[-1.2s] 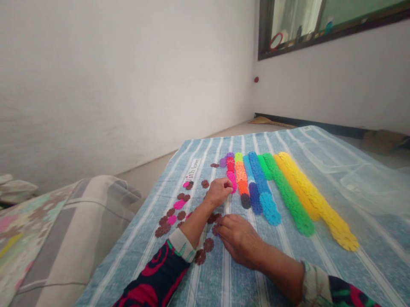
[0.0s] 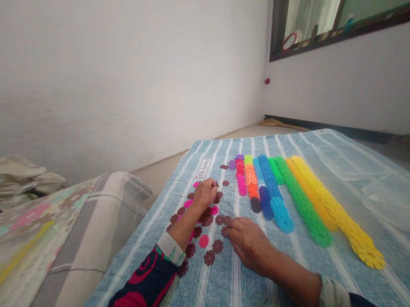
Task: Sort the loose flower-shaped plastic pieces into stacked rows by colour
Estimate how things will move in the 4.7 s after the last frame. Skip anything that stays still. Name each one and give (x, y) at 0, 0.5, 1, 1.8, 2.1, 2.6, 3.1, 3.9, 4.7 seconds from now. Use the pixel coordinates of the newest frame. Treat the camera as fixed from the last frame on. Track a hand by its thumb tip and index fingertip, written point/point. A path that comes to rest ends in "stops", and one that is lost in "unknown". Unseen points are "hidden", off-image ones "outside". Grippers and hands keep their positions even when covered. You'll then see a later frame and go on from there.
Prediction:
magenta flower piece: (196, 185) (197, 183) (195, 183) (243, 191) (243, 192) (243, 192) (243, 192) hidden hidden
magenta flower piece: (215, 211) (215, 211) (215, 211) (215, 211) (215, 211) (215, 211) (214, 211) (241, 192) (241, 195)
left hand: (214, 188)/(216, 189) (198, 186)/(199, 185) (195, 181)/(195, 188) (242, 189)/(242, 194) (236, 187)/(236, 191) (213, 208)/(214, 208) (215, 211)/(214, 212) (234, 191)/(240, 193) unknown
right hand: (231, 237)/(222, 237) (231, 238)/(224, 240) (231, 238)/(225, 240) (231, 237)/(223, 235) (231, 237)/(224, 237) (231, 239)/(223, 238) (230, 239)/(223, 238) (250, 257)/(241, 255) (250, 258)/(242, 258)

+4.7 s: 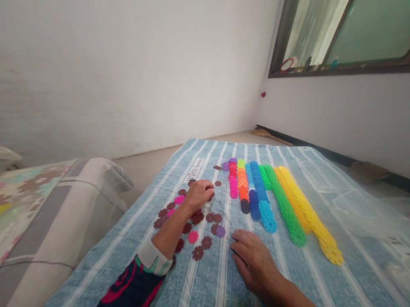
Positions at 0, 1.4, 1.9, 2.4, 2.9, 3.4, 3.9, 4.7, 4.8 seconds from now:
magenta flower piece: hidden (199, 212) (201, 209) (233, 196) stops
magenta flower piece: hidden hidden hidden hidden hidden hidden hidden (188, 220) (198, 223)

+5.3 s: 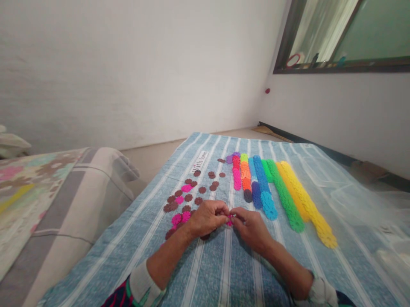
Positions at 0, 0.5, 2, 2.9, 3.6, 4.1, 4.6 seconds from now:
magenta flower piece: (229, 221) (237, 189) (237, 189) (237, 189) hidden hidden hidden
magenta flower piece: (186, 188) (186, 188) (187, 190) (222, 206) (239, 194) (238, 191) (237, 190)
left hand: (229, 220)/(228, 221) (207, 195)/(208, 199) (188, 190)/(185, 192) (222, 207)/(221, 207) stops
right hand: (233, 218)/(227, 220) (241, 189)/(238, 191) (222, 229)/(225, 239) (227, 215)/(224, 206) (242, 192)/(241, 198) (241, 187)/(240, 191) (239, 189)/(239, 192)

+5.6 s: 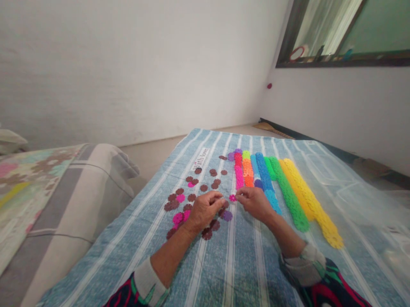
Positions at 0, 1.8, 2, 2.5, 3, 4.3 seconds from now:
magenta flower piece: (233, 198) hidden (240, 191) (240, 191) (240, 191) hidden
magenta flower piece: (191, 185) (191, 185) (191, 185) (191, 185) (198, 186) (240, 190)
left hand: (225, 201)/(224, 201) (214, 198)/(216, 202) (194, 189)/(196, 190) (194, 186)/(191, 187) (196, 185)/(196, 190) (200, 182)/(201, 186)

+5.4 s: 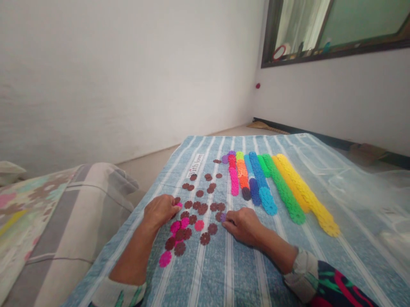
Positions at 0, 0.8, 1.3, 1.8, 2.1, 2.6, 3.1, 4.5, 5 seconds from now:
magenta flower piece: (179, 206) (223, 195) (235, 192) (235, 194) (235, 194) (235, 194) (235, 194) hidden hidden
coral-red flower piece: (199, 226) (199, 226) (199, 226) (199, 226) (199, 226) (199, 226) (202, 222) (235, 193) (236, 191)
left hand: (178, 207)/(173, 213) (219, 195)/(218, 199) (230, 191)/(230, 195) (204, 200)/(201, 204) (192, 216)/(190, 220) (194, 228)/(195, 232) (201, 221)/(198, 224) (235, 194)/(233, 193) (235, 191)/(233, 190)
right hand: (225, 222)/(230, 226) (233, 231)/(235, 235) stops

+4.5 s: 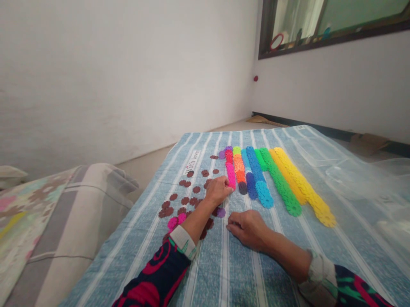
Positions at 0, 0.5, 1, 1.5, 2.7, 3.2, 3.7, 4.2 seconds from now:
magenta flower piece: (173, 223) (173, 223) (173, 223) (173, 223) (173, 224) (200, 205) (232, 184) (232, 186)
left hand: (231, 189)/(229, 188) (231, 186)/(229, 185) (230, 185)/(228, 184) (224, 185)/(223, 186) (175, 225)/(169, 225) (200, 204)/(197, 206) (228, 184)/(230, 186) (213, 196)/(214, 200)

